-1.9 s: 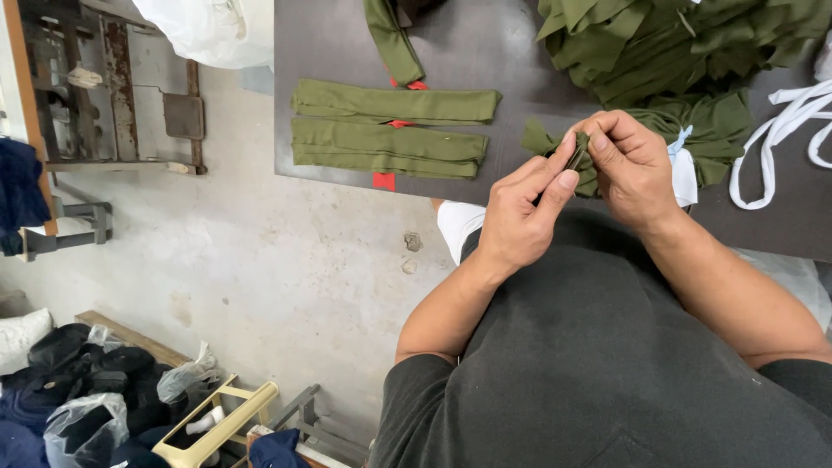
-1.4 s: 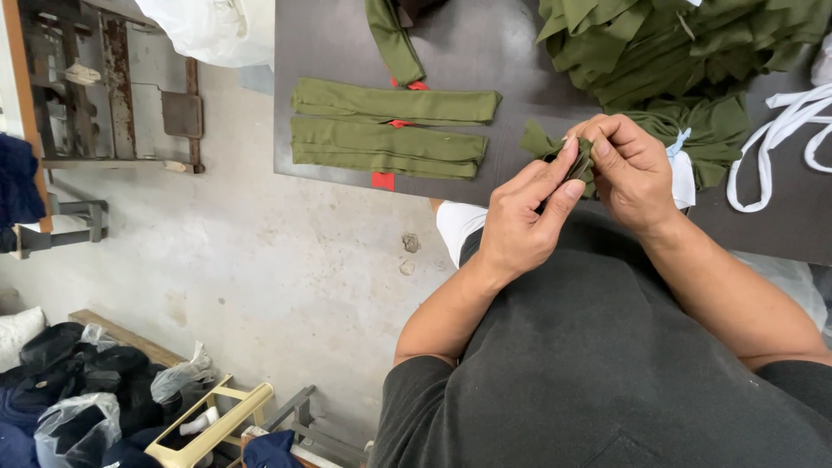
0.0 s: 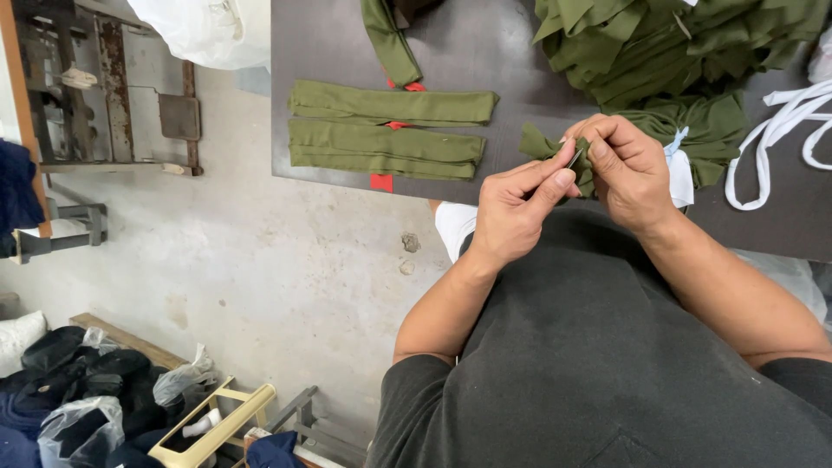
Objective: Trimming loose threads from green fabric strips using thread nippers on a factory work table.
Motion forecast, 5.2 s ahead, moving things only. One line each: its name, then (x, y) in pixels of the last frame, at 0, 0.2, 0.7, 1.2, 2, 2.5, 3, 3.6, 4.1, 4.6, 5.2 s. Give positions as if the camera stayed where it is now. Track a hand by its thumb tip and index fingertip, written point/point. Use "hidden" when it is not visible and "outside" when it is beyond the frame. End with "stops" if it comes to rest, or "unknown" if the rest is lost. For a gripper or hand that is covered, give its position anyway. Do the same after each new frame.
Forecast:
blue-handled thread nippers: (567, 166) (569, 164) (567, 163) (564, 163) (561, 161) (554, 170) (561, 162) (560, 161) (538, 186) (547, 181) (542, 186)
left hand: (569, 171)/(574, 146) (561, 171)/(572, 151) (561, 171)/(569, 150) (560, 173)/(565, 150) (559, 169)/(564, 144) (573, 176)/(563, 146) (554, 169)/(565, 150) (558, 170)/(562, 147) (546, 165)/(561, 154) stops

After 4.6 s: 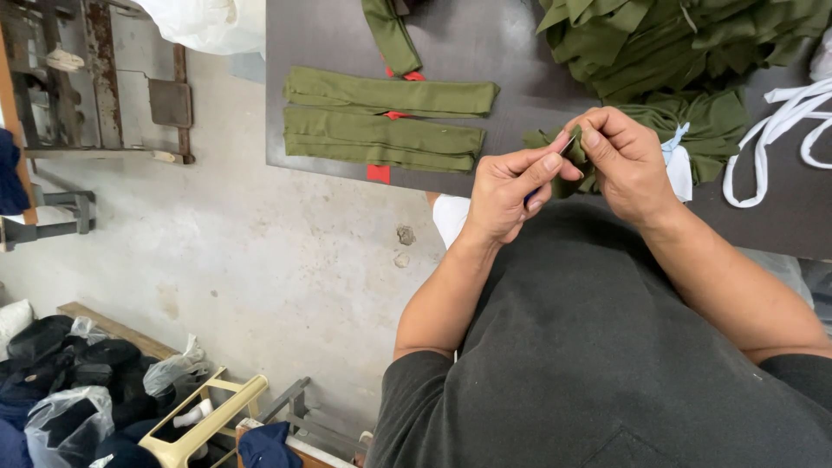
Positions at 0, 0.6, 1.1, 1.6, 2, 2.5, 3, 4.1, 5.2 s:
green fabric strip: (576, 156) (578, 157) (580, 164) (578, 168) (578, 172) (579, 176) (577, 162) (580, 160) (582, 169)
blue-handled thread nippers: (549, 173) (544, 179) (541, 183) (554, 163) (551, 161) (528, 157) (531, 164) (558, 182) (562, 163)
left hand: (555, 154)/(566, 138) (552, 155)/(568, 142) (551, 160)/(568, 147) (563, 175)/(557, 141) (545, 158)/(558, 148) (558, 160)/(555, 164) (554, 163)/(554, 165) (574, 179)/(560, 136) (563, 175)/(568, 146)
right hand: (593, 127)/(583, 143) (585, 131)/(576, 146) (588, 136)/(582, 155) (585, 137)/(578, 156) (583, 137)/(577, 153) (584, 139)/(586, 149) (568, 160)/(575, 158) (584, 144)/(581, 142) (580, 144)/(578, 148)

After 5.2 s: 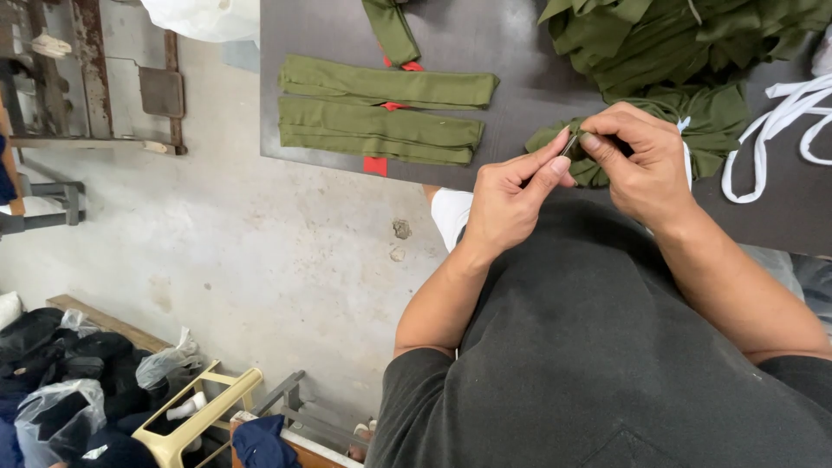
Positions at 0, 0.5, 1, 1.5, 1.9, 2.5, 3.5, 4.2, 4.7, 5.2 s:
blue-handled thread nippers: (563, 152) (562, 150) (513, 138) (511, 145) (520, 143) (547, 170) (548, 166) (520, 144) stops
left hand: (564, 163)/(569, 135) (559, 161)/(567, 136) (537, 141)/(546, 115) (538, 134)/(535, 146) (550, 141)/(538, 114) (564, 166)/(554, 126) (564, 165)/(554, 126) (554, 144)/(548, 105) (553, 146)/(540, 114) (550, 149)/(533, 111)

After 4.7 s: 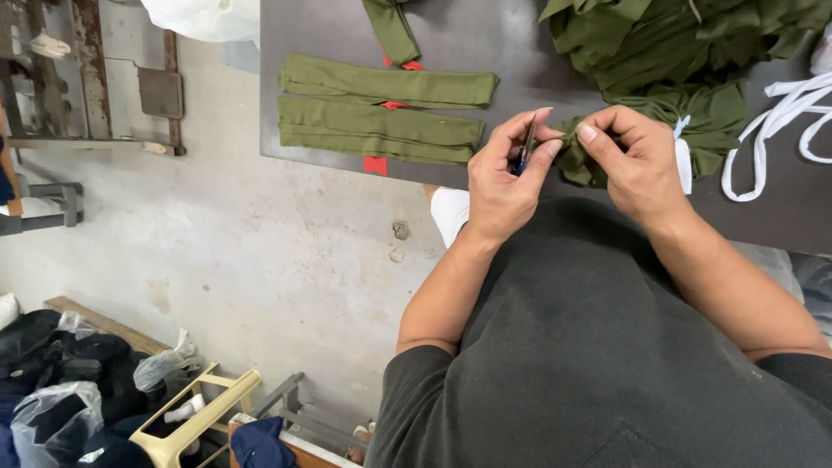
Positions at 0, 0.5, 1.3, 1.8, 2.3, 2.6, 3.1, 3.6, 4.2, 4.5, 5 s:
blue-handled thread nippers: (524, 148) (519, 149) (549, 173) (550, 164) (558, 144) (560, 143) (522, 147) (518, 140) (548, 166) stops
left hand: (555, 144)/(542, 112) (552, 147)/(535, 109) (566, 165)/(557, 127) (565, 160)/(557, 124) (566, 152)/(564, 122) (567, 152)/(566, 124) (554, 136)/(554, 121) (543, 131)/(543, 143) (563, 166)/(556, 129) stops
right hand: (583, 129)/(585, 143) (586, 128)/(583, 134) (586, 129)/(579, 131) (582, 127)/(575, 128) (581, 124)/(575, 126) (580, 125)/(574, 127) (580, 131)/(578, 138) (579, 131)/(579, 141) (586, 127)/(579, 130) stops

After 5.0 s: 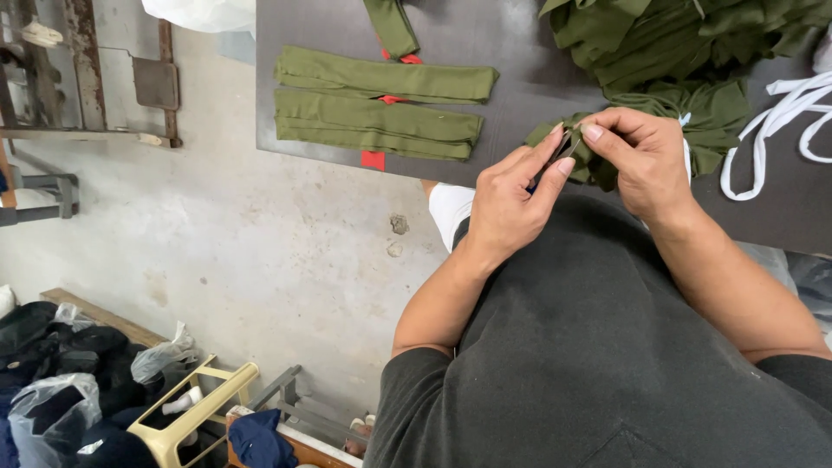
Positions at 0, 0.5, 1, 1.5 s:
blue-handled thread nippers: (550, 161) (549, 160) (559, 147) (517, 144)
left hand: (564, 166)/(559, 132) (563, 163)/(559, 132) (562, 154)/(566, 136) (546, 138)/(548, 116)

